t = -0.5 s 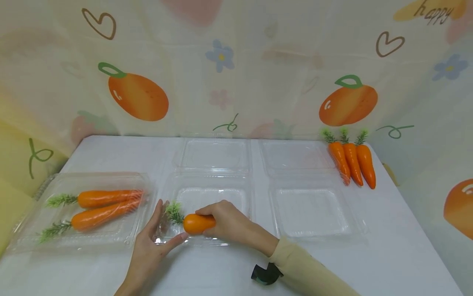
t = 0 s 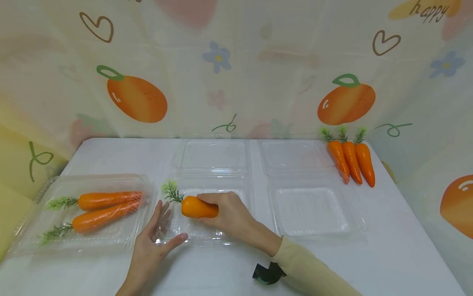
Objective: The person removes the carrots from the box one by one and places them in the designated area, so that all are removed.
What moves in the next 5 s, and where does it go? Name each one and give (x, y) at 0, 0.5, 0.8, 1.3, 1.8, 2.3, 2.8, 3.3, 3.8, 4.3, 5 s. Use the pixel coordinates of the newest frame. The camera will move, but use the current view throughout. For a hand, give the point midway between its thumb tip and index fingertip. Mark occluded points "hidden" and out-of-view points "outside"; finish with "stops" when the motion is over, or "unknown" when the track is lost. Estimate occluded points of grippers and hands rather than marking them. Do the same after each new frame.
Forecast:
orange toy carrot with green leaves: (205, 209) (206, 206) (214, 203) (232, 195) (253, 190) (281, 182) (306, 177) (338, 174) (366, 181) (373, 194) (367, 204)
right hand: (194, 209) (195, 205) (203, 201) (222, 193) (244, 188) (272, 177) (296, 171) (331, 166) (358, 173) (365, 183) (360, 193)

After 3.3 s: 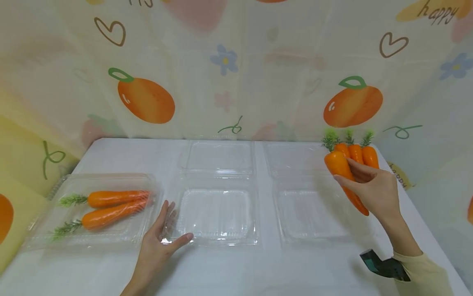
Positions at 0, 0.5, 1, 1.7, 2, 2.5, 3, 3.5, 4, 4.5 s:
orange toy carrot with green leaves: (344, 176) (373, 184) (381, 197) (374, 207) (371, 208) (370, 212) stops
left hand: (175, 215) (175, 215) (175, 216) (176, 216) (176, 216) (177, 216) (176, 215) (172, 211) (154, 213) (124, 198)
right hand: (337, 168) (364, 175) (372, 185) (367, 196) (364, 198) (362, 201) (365, 199) (363, 187) (335, 181) (293, 177)

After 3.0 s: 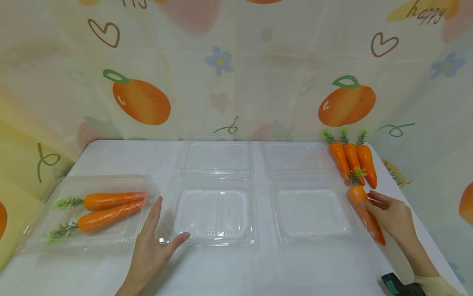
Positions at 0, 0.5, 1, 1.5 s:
left hand: (172, 215) (168, 212) (149, 213) (120, 199)
right hand: (359, 197) (357, 185) (330, 179) (288, 176)

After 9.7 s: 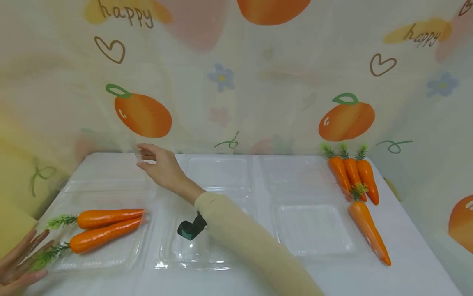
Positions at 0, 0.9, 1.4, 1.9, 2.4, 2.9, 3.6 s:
clear plastic box lid: (102, 158) (117, 168) (124, 173) stops
right hand: (135, 154) (152, 166) (156, 179) unknown

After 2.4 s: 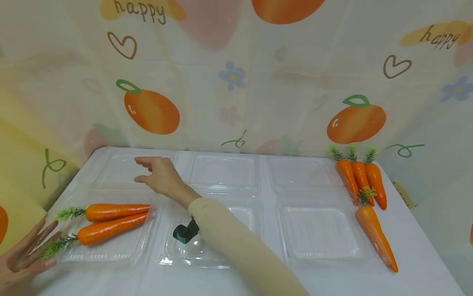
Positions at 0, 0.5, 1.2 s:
right hand: (133, 169) (113, 188) (115, 206)

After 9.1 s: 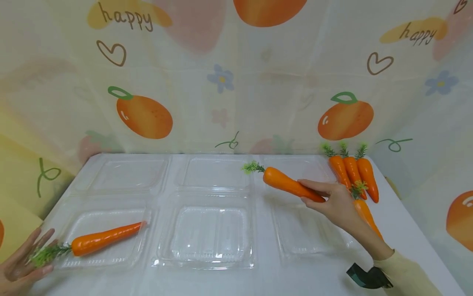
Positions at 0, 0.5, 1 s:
orange toy carrot with green leaves: (288, 184) (319, 182) (346, 187)
right hand: (295, 190) (325, 192) (353, 198)

